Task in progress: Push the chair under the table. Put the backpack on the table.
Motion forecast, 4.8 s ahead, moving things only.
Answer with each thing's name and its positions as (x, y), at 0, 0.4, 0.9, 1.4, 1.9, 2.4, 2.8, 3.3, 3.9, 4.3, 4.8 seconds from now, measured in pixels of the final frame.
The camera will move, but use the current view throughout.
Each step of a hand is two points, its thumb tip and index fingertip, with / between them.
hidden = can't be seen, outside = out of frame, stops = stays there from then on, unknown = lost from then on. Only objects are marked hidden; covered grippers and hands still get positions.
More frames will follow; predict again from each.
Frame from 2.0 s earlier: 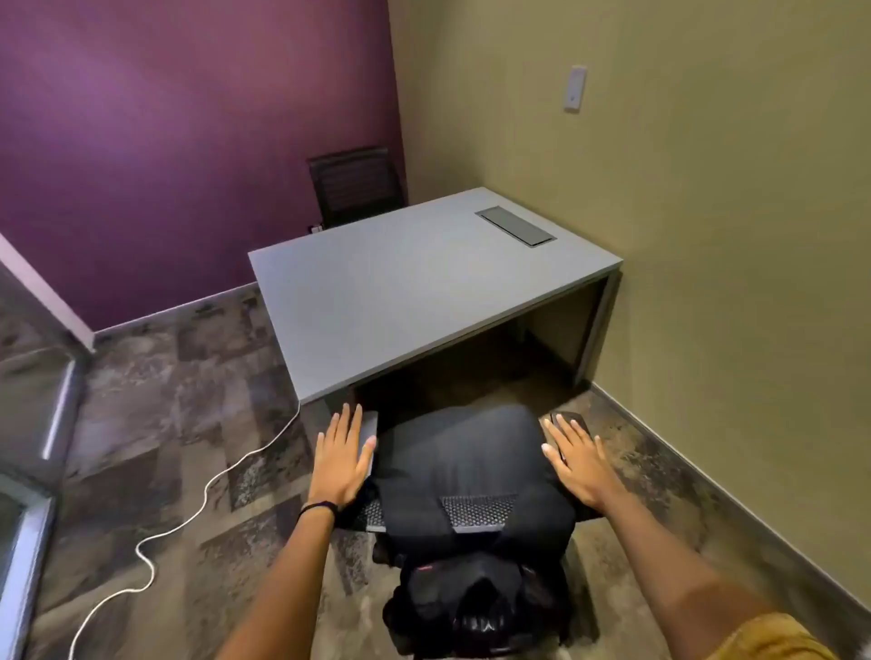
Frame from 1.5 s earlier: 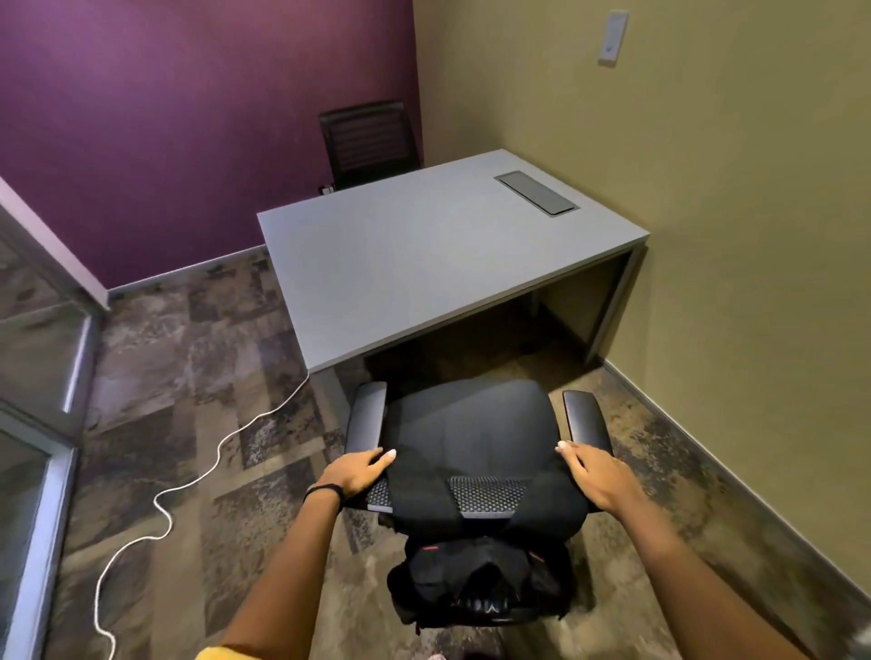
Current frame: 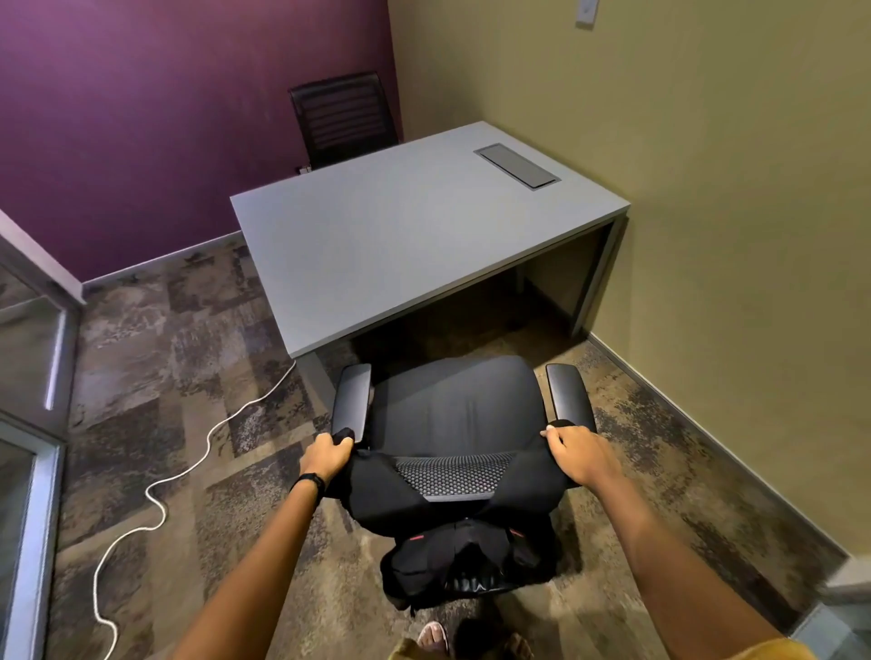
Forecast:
black backpack: (470, 555) (471, 554) (469, 555) (471, 558) (491, 563) (515, 578) (514, 572) (619, 578) (819, 472) (835, 336) (769, 196)
left hand: (349, 438)/(336, 453) (353, 438)/(343, 448) (358, 440)/(346, 449) (325, 458)/(324, 465) (375, 516)/(369, 500) (508, 564)/(491, 510) (525, 526)/(530, 520) (670, 515)/(673, 514) outside outside (731, 181)/(718, 154)
right hand: (551, 424)/(549, 443) (540, 426)/(540, 440) (521, 437)/(522, 446) (529, 433)/(527, 447) (531, 434)/(529, 446) (537, 435)/(531, 449) (595, 422)/(586, 428) (692, 540)/(704, 498) outside outside (796, 135)/(788, 133)

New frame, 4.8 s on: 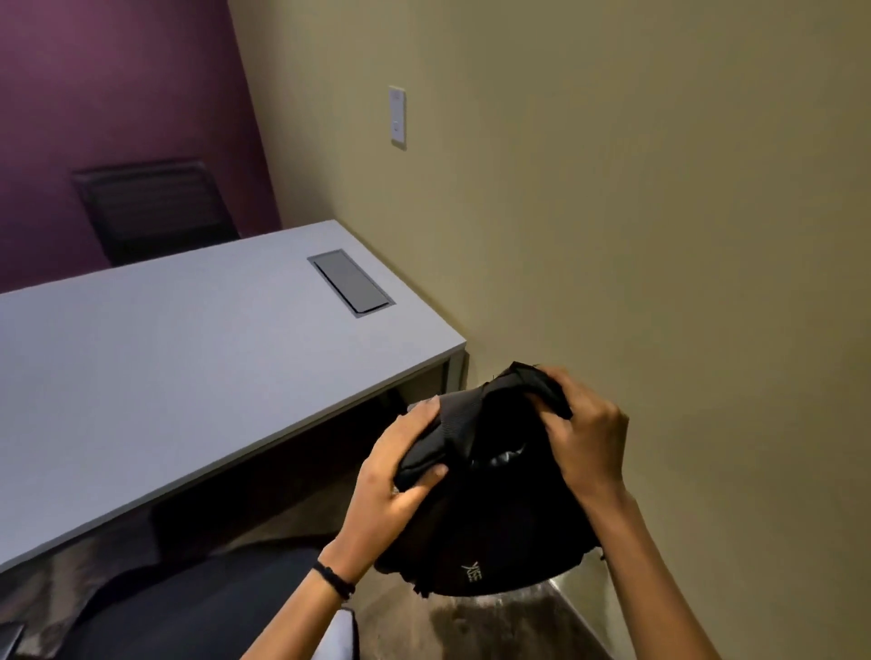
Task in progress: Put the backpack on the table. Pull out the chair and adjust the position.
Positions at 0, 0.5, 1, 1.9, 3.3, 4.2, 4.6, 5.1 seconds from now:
black backpack: (493, 497) (443, 342) (399, 269) (389, 292) (402, 275) (396, 279) stops
left hand: (442, 455)/(429, 401) (388, 273)/(396, 246) (337, 209)/(343, 184) (339, 269)/(307, 255) (384, 267)/(355, 271) (377, 347)/(385, 344) (282, 442)/(289, 435) outside
right hand: (531, 389)/(533, 369) (467, 241)/(473, 227) (414, 184)/(418, 177) (387, 211)/(389, 202) (446, 264)/(443, 229) (424, 346)/(418, 327) (401, 393)/(389, 367) (345, 541)/(321, 506)

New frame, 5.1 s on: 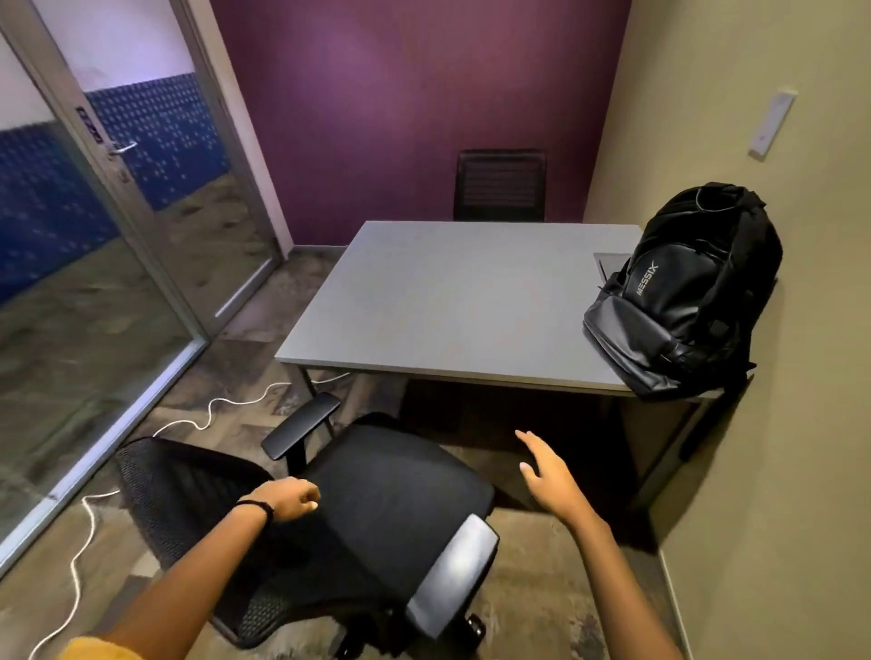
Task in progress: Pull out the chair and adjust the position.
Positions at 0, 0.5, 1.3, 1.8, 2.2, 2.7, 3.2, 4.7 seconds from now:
black mesh-back office chair: (340, 531) (315, 539) (256, 517) (239, 522) (234, 523) (230, 522) (209, 501) (288, 457)
left hand: (321, 499)/(324, 493) (245, 531)/(252, 535) (211, 497)/(220, 498) (202, 490)/(207, 496) (142, 517)/(189, 491) (135, 515)/(192, 482) (133, 504)/(192, 473) (235, 458)/(274, 434)
right hand: (525, 464)/(519, 430) (337, 536)/(331, 504) (163, 584)/(231, 529) (154, 575)/(223, 533) (151, 571)/(228, 534) (158, 567)/(236, 542) (153, 558)/(231, 538) (267, 493)/(325, 476)

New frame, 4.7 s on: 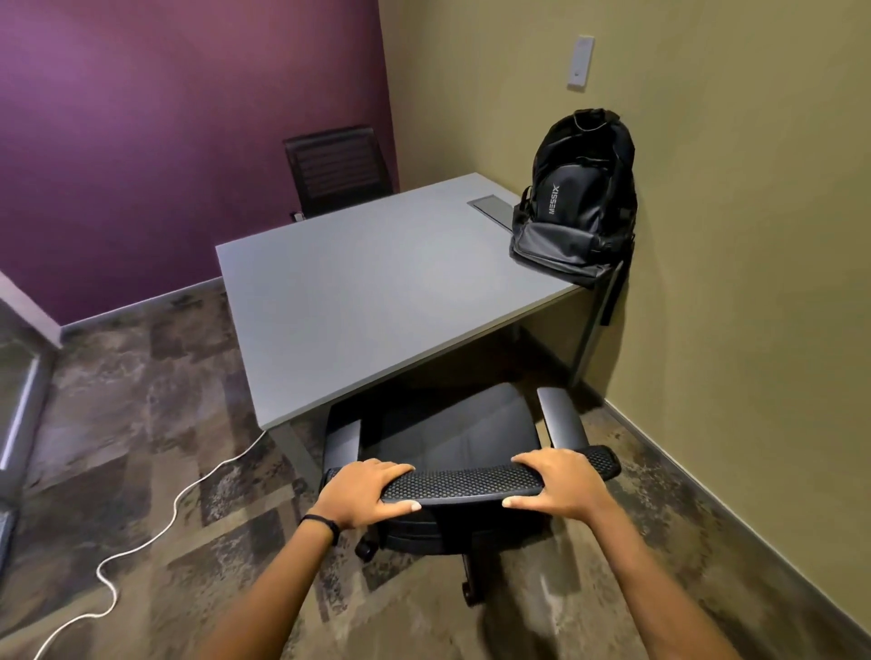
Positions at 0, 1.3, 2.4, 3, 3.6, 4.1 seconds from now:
black mesh-back office chair: (456, 467) (513, 428) (497, 358) (491, 335) (492, 328) (497, 318)
left hand: (420, 500)/(414, 462) (495, 457)/(470, 433) (477, 369)/(457, 357) (472, 336)/(453, 332) (476, 322)/(458, 324) (472, 318)/(458, 319)
right hand: (501, 494)/(508, 454) (562, 431)/(547, 402) (530, 347)/(521, 334) (520, 320)/(512, 309) (522, 302)/(516, 299) (522, 291)/(517, 296)

